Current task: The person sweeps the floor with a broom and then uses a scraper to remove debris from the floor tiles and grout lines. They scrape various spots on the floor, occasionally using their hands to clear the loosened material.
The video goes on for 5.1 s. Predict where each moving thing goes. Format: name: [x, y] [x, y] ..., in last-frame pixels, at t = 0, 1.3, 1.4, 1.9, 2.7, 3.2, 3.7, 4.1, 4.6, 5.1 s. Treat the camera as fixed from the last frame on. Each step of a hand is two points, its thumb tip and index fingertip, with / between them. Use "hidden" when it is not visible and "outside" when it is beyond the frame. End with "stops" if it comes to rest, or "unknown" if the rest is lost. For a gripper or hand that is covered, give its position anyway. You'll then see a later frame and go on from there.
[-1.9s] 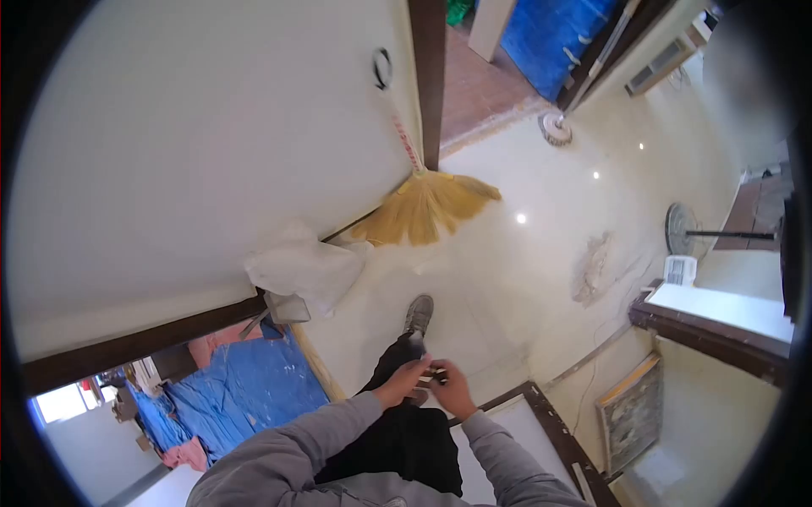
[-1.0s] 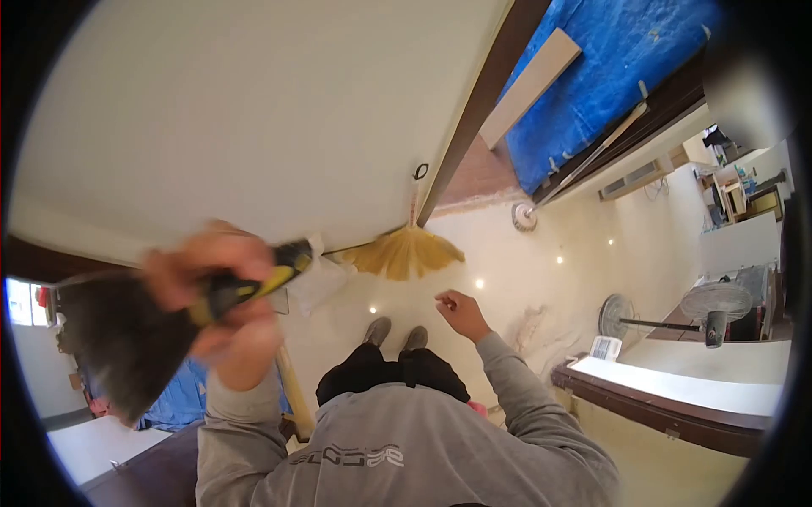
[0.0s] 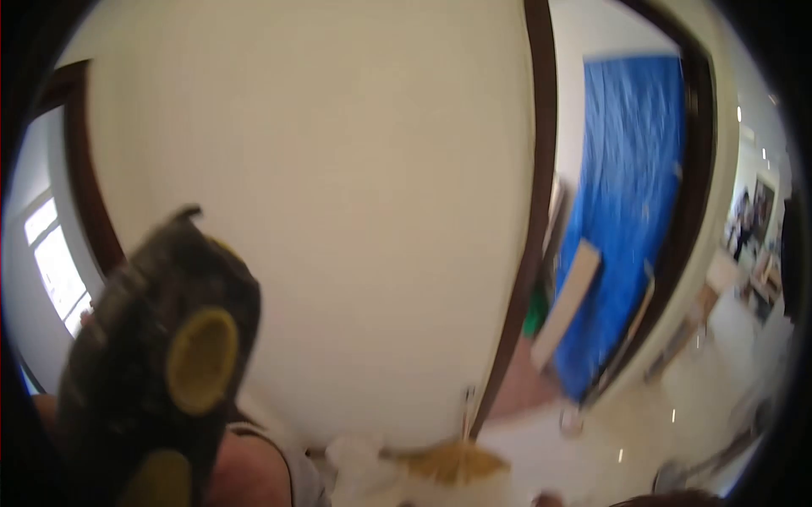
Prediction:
yellow grass broom with white handle: [462, 450] [462, 450] [462, 450] [462, 450] [441, 445] [459, 459] [428, 456] [482, 506] outside outside
scraper with black and yellow handle: [152, 393] [207, 295] [228, 313] [352, 454] [289, 496] outside [272, 474] [268, 468] [381, 477] [481, 471]
left hand: [120, 451]/[124, 392] [210, 307]/[215, 255] [217, 319]/[210, 262] [324, 490]/[356, 469] [306, 506]/[291, 502] outside [287, 480]/[279, 473] [276, 478]/[270, 471] [386, 487]/[380, 480] [475, 480]/[477, 473]
right hand: [534, 501]/[534, 498] outside outside outside [466, 403]/[461, 404] [459, 472]/[458, 476] [431, 500]/[430, 500] outside outside outside

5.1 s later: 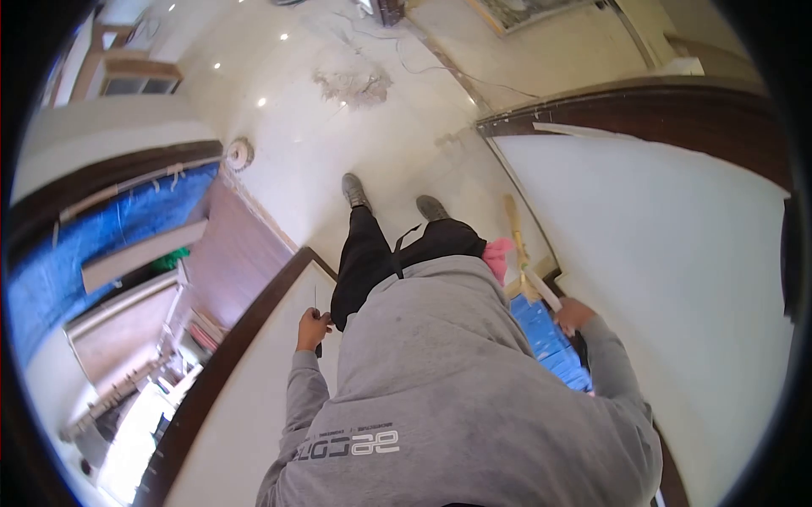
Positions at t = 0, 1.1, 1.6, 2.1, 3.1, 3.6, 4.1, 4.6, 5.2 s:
yellow grass broom with white handle: [523, 260] [375, 156] [486, 300] [525, 307] [482, 306] [445, 229] [264, 26] [357, 94] outside
scraper with black and yellow handle: [316, 317] [208, 289] [217, 281] [182, 287] [216, 267] [198, 278] [176, 216] [186, 204] [169, 240]
left hand: [329, 313]/[319, 319] [221, 289]/[213, 288] [230, 290]/[223, 290] [196, 293]/[187, 293] [228, 273]/[219, 271] [210, 281]/[201, 282] [187, 220]/[179, 221] [195, 206]/[188, 208] [181, 238]/[174, 243]
right hand: [556, 317]/[557, 317] [421, 240]/[422, 237] [486, 362]/[486, 366] [467, 276]/[470, 277] [457, 368]/[457, 357] [419, 220]/[415, 227] [350, 127]/[350, 128] [393, 183]/[395, 184] [353, 74]/[354, 82]

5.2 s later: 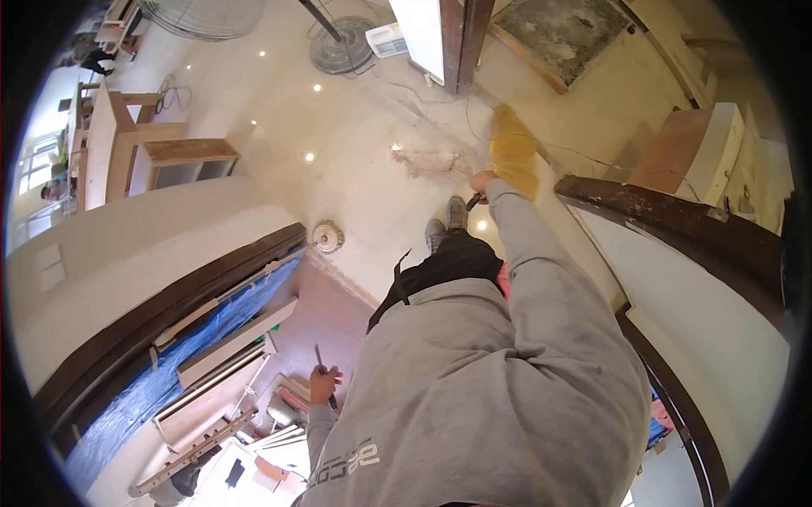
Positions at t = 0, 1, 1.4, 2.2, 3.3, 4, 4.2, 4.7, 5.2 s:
yellow grass broom with white handle: [510, 158] [531, 179] [481, 169] [406, 173] [336, 178] [317, 159] [321, 165] [393, 184] [295, 187]
scraper with black and yellow handle: [322, 369] [334, 328] [326, 348] [252, 320] [274, 349] [286, 370] [309, 375] [304, 351] [291, 388]
left hand: [335, 365]/[328, 370] [348, 326]/[340, 331] [340, 345]/[334, 351] [262, 317]/[258, 321] [281, 345]/[277, 351] [293, 366]/[292, 371] [317, 370]/[318, 374] [311, 350]/[310, 355] [298, 383]/[299, 388]
right hand: [472, 185]/[472, 191] [524, 227]/[527, 231] [457, 207]/[460, 211] [470, 244]/[471, 247] [396, 208]/[397, 209] [350, 181]/[358, 182] [390, 169]/[392, 169] [427, 215]/[429, 218] [306, 216]/[308, 221]

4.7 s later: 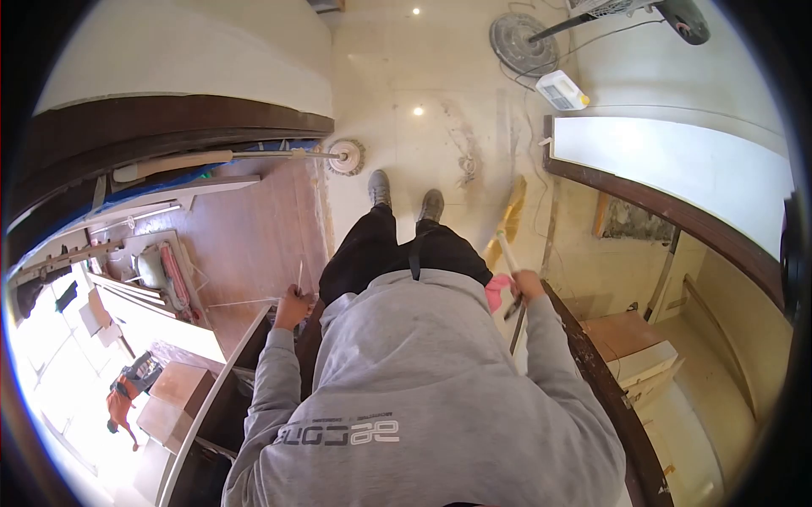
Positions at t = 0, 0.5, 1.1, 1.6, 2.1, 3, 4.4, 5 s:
yellow grass broom with white handle: [506, 226] [438, 136] [394, 109] [490, 247] [448, 153] [518, 306] [495, 288] [456, 195]
scraper with black and yellow handle: [298, 289] [246, 314] [244, 297] [266, 303] [256, 331] [267, 322] [291, 320] [329, 370]
left hand: [309, 294]/[303, 298] [260, 314]/[257, 319] [257, 295]/[252, 300] [278, 306]/[271, 309] [266, 329]/[259, 332] [282, 325]/[273, 324] [304, 322]/[293, 323] [341, 371]/[335, 374]
right hand: [511, 274]/[509, 276] [413, 166]/[413, 174] [460, 196]/[456, 196] [486, 292]/[487, 296] [460, 218]/[458, 215] [507, 313]/[506, 317] [465, 286]/[464, 287] [476, 261]/[477, 267]

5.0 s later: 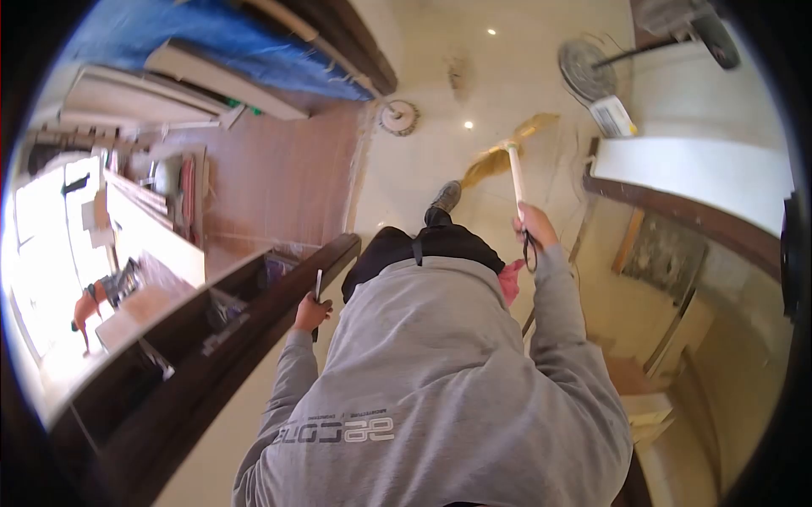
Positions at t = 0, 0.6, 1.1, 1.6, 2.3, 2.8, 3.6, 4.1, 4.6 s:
yellow grass broom with white handle: [509, 143] [350, 261] [429, 222] [485, 211] [380, 391] [364, 363] [372, 255] stops
scraper with black and yellow handle: [317, 295] [357, 375] [403, 422] [429, 410] [439, 425] [469, 457] [409, 431] [382, 358] [520, 296]
left hand: [329, 300]/[322, 303] [365, 371]/[362, 373] [409, 417]/[406, 420] [439, 408]/[437, 413] [448, 425]/[448, 427] [471, 451]/[472, 454] [414, 428]/[414, 431] [385, 352]/[397, 351] [476, 322]/[474, 313]
right hand: [518, 205]/[517, 213] [422, 296]/[421, 294] [500, 215]/[498, 225] [502, 253]/[496, 241] [388, 370]/[391, 371] [319, 353]/[325, 352] [409, 342]/[412, 333] [502, 319]/[502, 307] [518, 318]/[524, 308]

